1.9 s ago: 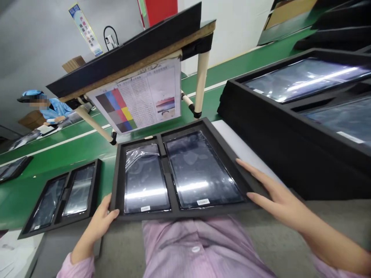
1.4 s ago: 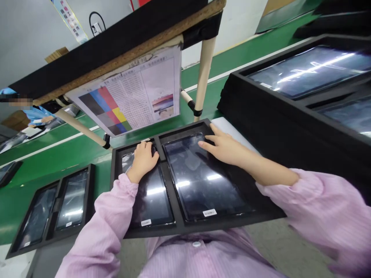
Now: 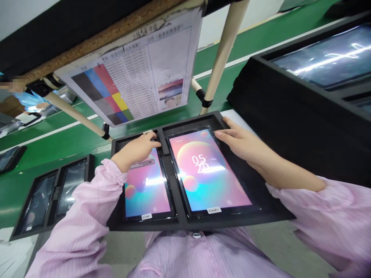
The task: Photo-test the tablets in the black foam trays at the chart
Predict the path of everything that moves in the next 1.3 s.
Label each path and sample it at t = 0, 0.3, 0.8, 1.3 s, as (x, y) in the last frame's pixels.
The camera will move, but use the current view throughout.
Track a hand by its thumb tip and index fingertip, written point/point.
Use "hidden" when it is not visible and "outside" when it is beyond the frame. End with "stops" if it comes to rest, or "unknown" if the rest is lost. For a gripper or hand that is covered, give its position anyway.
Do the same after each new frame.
left hand: (149, 146)/(160, 147) (148, 147)/(159, 147) (149, 147)/(159, 148) (139, 160)/(148, 155)
right hand: (214, 132)/(209, 134) (217, 129)/(210, 133) (216, 129)/(213, 132) (222, 145)/(211, 139)

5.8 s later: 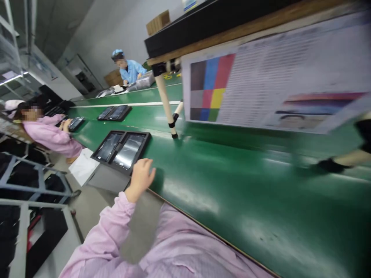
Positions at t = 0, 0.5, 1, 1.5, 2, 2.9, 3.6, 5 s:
black foam tray with tablets: (119, 150) (126, 164) (179, 193) (222, 198) (228, 201) (197, 228) stops
black tablet: (129, 151) (142, 166) (213, 198) (251, 209) (263, 213) (254, 202) (254, 202) (237, 190)
left hand: (154, 170)/(154, 164) (158, 196)/(156, 193) outside/(224, 260) (215, 209)/(222, 190) outside/(257, 260) (239, 259)/(250, 244) outside/(279, 257) (192, 192)/(193, 177)

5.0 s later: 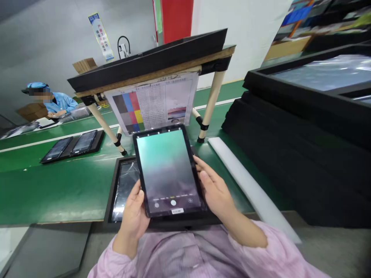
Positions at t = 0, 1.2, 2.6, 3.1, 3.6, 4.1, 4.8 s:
black tablet: (167, 171) (153, 155) (149, 159) (148, 158) (147, 158) (147, 156) (146, 147)
left hand: (143, 189)/(142, 178) (157, 190)/(117, 173) (153, 200)/(136, 180) (153, 196)/(115, 192) (155, 197)/(112, 192) (154, 195)/(110, 186) (153, 180)/(117, 166)
right hand: (199, 169)/(189, 158) (181, 156)/(169, 160) (179, 165)/(167, 166) (177, 164)/(165, 166) (178, 163)/(165, 163) (177, 160)/(164, 163) (171, 149)/(162, 155)

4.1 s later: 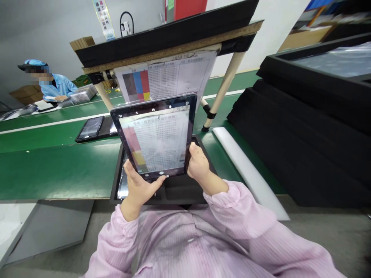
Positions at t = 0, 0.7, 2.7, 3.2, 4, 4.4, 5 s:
black tablet: (157, 139) (155, 130) (192, 173) (195, 172) (187, 164) stops
left hand: (161, 176)/(122, 164) (160, 163)/(126, 147) (164, 165)/(172, 168) (165, 169)/(160, 164) (146, 163)/(149, 159) (154, 149)/(155, 145) (149, 149)/(155, 152)
right hand: (190, 141)/(175, 146) (183, 131)/(172, 138) (227, 168)/(228, 133) (222, 151)/(221, 129) (193, 163)/(187, 161) (192, 163)/(187, 158) (190, 166)/(186, 160)

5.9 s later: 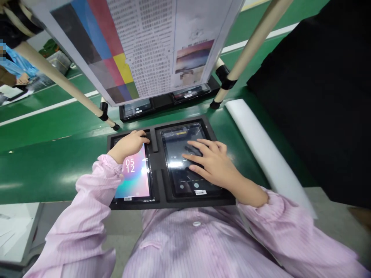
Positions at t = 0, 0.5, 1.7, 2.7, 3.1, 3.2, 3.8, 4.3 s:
black foam tray with tablets: (158, 164) (158, 164) (159, 167) (171, 172) stops
black tablet: (189, 159) (189, 159) (191, 161) (205, 163) stops
black foam tray with tablets: (165, 102) (165, 102) (165, 102) hidden hidden (181, 98) (191, 126) (147, 165)
left hand: (139, 142)/(149, 143) (116, 170)/(124, 162) (111, 176)/(108, 167) unknown
right hand: (191, 164)/(184, 156) (208, 153)/(198, 142) (213, 159)/(214, 140) (236, 144)/(231, 133) (234, 144)/(231, 134) (232, 144)/(231, 133) (232, 144)/(229, 133) (201, 104)/(203, 106)

